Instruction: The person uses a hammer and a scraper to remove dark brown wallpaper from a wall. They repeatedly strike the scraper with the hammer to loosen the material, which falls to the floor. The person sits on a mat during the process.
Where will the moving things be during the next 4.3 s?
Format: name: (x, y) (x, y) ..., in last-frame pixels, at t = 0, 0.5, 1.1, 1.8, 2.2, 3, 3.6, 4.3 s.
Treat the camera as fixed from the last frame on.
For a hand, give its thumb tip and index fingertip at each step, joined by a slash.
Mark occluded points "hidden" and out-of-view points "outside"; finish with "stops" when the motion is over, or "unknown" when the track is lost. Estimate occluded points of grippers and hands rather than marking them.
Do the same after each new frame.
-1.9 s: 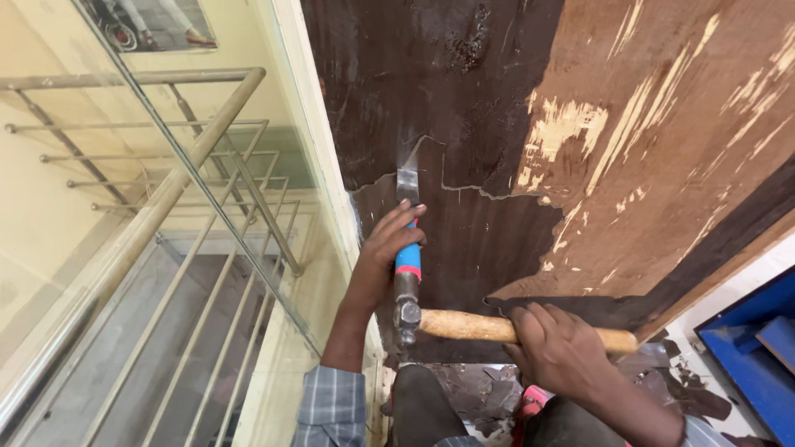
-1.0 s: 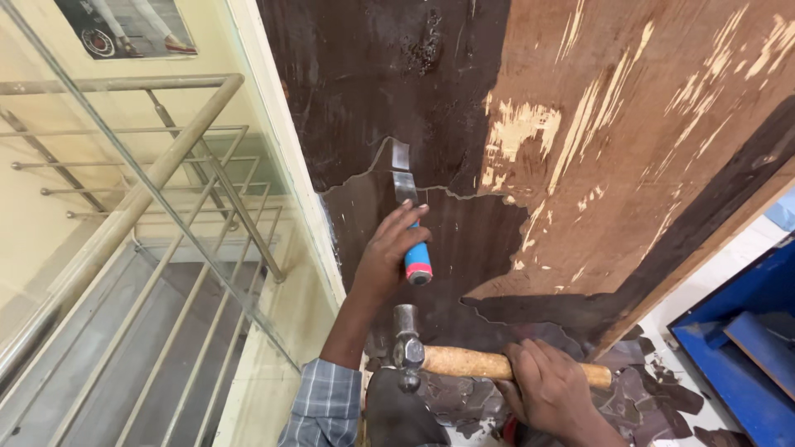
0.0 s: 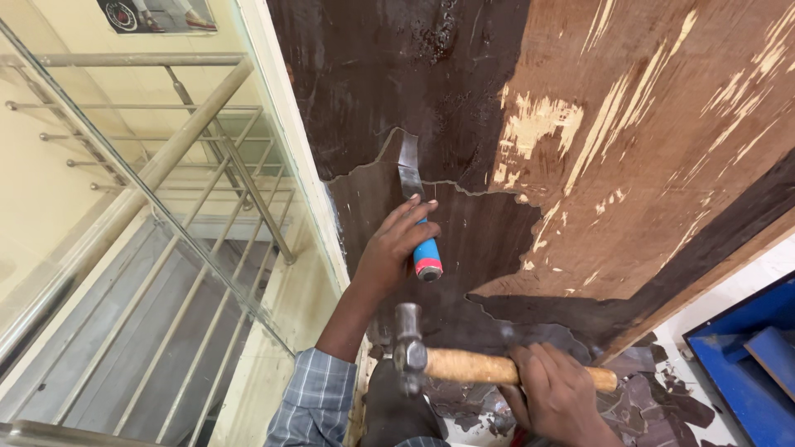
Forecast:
ball-peen hammer with wooden handle: (487, 369) (495, 372) (494, 331) (469, 381) (484, 334) (465, 381) (575, 310) (601, 308)
scraper with blue and red handle: (419, 221) (417, 221) (421, 218) (403, 211) (402, 208) (399, 204) (469, 218) (488, 155)
left hand: (423, 249)/(433, 231) (423, 250)/(431, 232) (422, 245)/(433, 226) (407, 245)/(415, 223) (407, 235)/(415, 218) (404, 233)/(411, 216) (478, 227)/(494, 214) (516, 146)/(519, 141)
right hand: (501, 381)/(518, 350) (507, 375)/(520, 352) (507, 350)/(518, 322) (491, 386)/(501, 355) (492, 351)/(507, 326) (487, 359)/(496, 333) (577, 349)/(569, 332) (596, 350)/(588, 340)

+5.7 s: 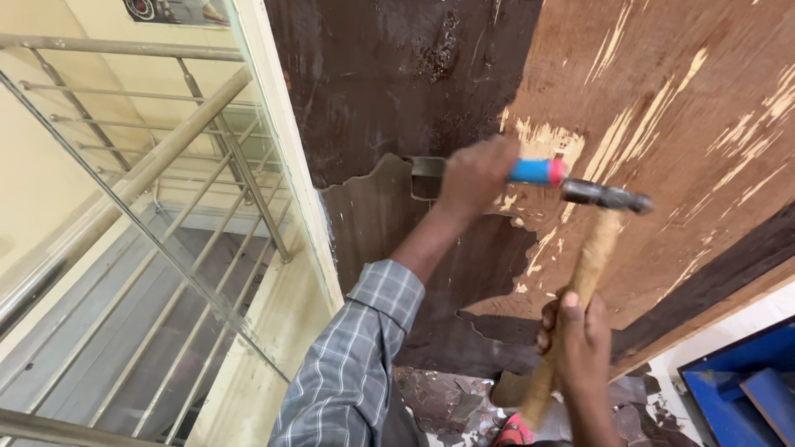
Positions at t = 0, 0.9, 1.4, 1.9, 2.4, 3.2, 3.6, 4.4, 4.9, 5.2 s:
ball-peen hammer with wooden handle: (586, 276) (572, 342) (570, 347) (540, 382) (571, 405) (627, 365) (674, 341) (684, 332) (656, 320) (647, 316)
scraper with blue and red handle: (491, 170) (442, 273) (468, 290) (502, 299) (531, 267) (549, 246) (553, 249) (548, 248) (544, 235) (502, 285)
left hand: (504, 154)/(509, 147) (458, 291)/(462, 293) (480, 306)/(479, 282) (517, 309)/(517, 293) (544, 280)/(542, 263) (567, 258)/(563, 249) (561, 254)/(557, 249) (560, 264)/(572, 227) (555, 253)/(566, 216) (507, 292)/(529, 266)
right hand: (572, 293)/(561, 303) (566, 357)/(551, 355) (559, 377)/(556, 356) (525, 413)/(532, 406) (557, 440)/(570, 429) (596, 421)/(605, 402) (638, 406)/(660, 386) (643, 403)/(697, 387) (623, 383)/(671, 353) (620, 392)/(665, 358)

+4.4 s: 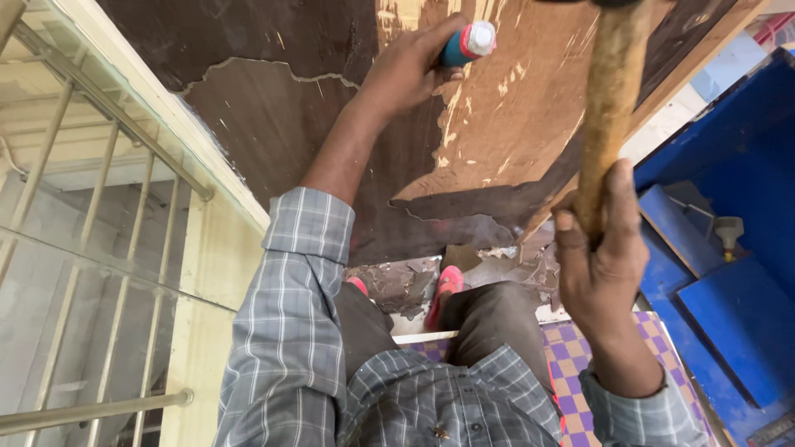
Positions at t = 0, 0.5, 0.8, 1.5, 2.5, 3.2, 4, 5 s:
ball-peen hammer with wooden handle: (610, 106) (576, 103) (566, 101) (576, 106) (588, 107) (563, 98) (541, 100) (596, 90)
scraper with blue and red handle: (445, 56) (438, 40) (407, 127) (444, 51) (446, 54) (441, 44) (440, 43) (443, 38)
left hand: (462, 75)/(468, 12) (456, 63)/(460, 1) (413, 133)/(432, 93) (461, 76)/(470, 14) (455, 75)/(470, 20) (453, 66)/(467, 11) (451, 70)/(464, 10) (456, 62)/(462, 1)
right hand: (565, 208)/(624, 169) (543, 193)/(595, 139) (541, 203)/(588, 148) (551, 214)/(599, 158) (550, 209)/(602, 160) (541, 201)/(582, 146) (531, 192)/(564, 132) (568, 190)/(616, 133)

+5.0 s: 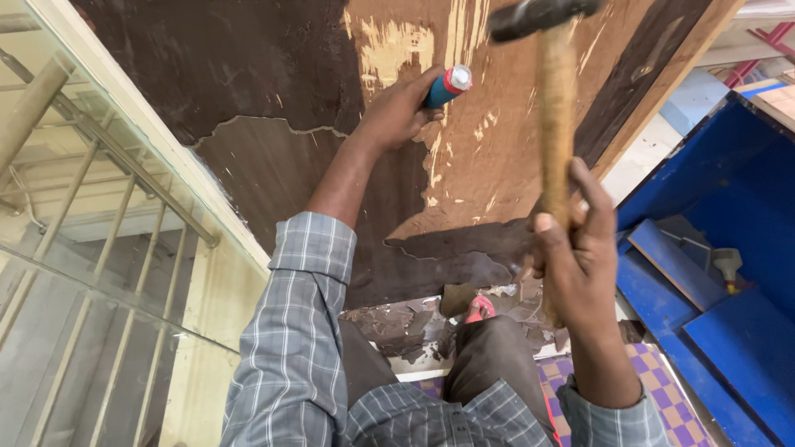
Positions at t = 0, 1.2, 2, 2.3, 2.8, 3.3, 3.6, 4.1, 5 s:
ball-peen hammer with wooden handle: (555, 134) (518, 148) (522, 139) (553, 133) (636, 136) (560, 173) (593, 177) (561, 181) (541, 152)
scraper with blue and red handle: (430, 97) (427, 93) (438, 96) (440, 95) (439, 96) (404, 137) (428, 108) (412, 110) (412, 103)
left hand: (442, 116)/(444, 67) (444, 112)/(445, 60) (447, 117)/(456, 75) (448, 117)/(456, 77) (451, 115)/(455, 72) (414, 156)/(421, 112) (439, 127)/(442, 84) (416, 126)/(424, 83) (416, 118)/(424, 69)
right hand: (542, 220)/(578, 169) (516, 209)/(541, 160) (515, 210)/(546, 159) (539, 230)/(571, 179) (583, 225)/(633, 182) (548, 251)/(579, 198) (549, 260)/(606, 217) (533, 263)/(580, 218) (522, 242)/(561, 196)

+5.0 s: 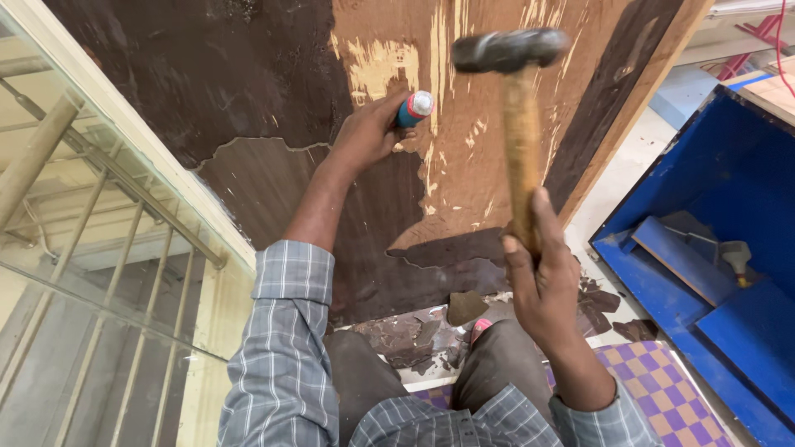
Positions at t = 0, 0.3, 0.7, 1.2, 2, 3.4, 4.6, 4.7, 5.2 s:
ball-peen hammer with wooden handle: (522, 155) (487, 159) (489, 152) (505, 153) (496, 164) (498, 166) (503, 158) (501, 158) (465, 174)
scraper with blue and red handle: (401, 118) (401, 108) (399, 102) (407, 110) (407, 108) (402, 118) (387, 122) stops
left hand: (406, 131)/(411, 86) (409, 124)/(417, 85) (416, 122)/(417, 86) (421, 126)/(423, 85) (422, 127)/(426, 82) (410, 132)/(417, 94) (394, 135)/(397, 92) stops
right hand: (510, 243)/(542, 195) (494, 234)/(518, 182) (489, 224)/(508, 169) (505, 224)/(527, 171) (490, 224)/(514, 174) (501, 218)/(518, 166) (501, 243)/(527, 190) (498, 244)/(526, 192) (470, 245)/(487, 203)

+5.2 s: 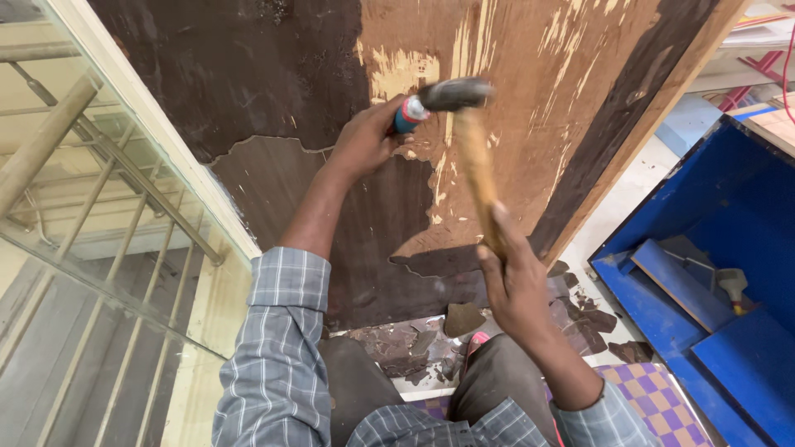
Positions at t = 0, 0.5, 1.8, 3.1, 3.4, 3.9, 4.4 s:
ball-peen hammer with wooden handle: (481, 180) (476, 172) (536, 131) (536, 134) (493, 163) (498, 150) (524, 138)
right hand: (482, 250)/(502, 209) (482, 244)/(497, 197) (510, 218)/(555, 170) (518, 221)/(557, 171) (495, 228)/(513, 176) (498, 225)/(520, 171) (514, 215)/(546, 163)

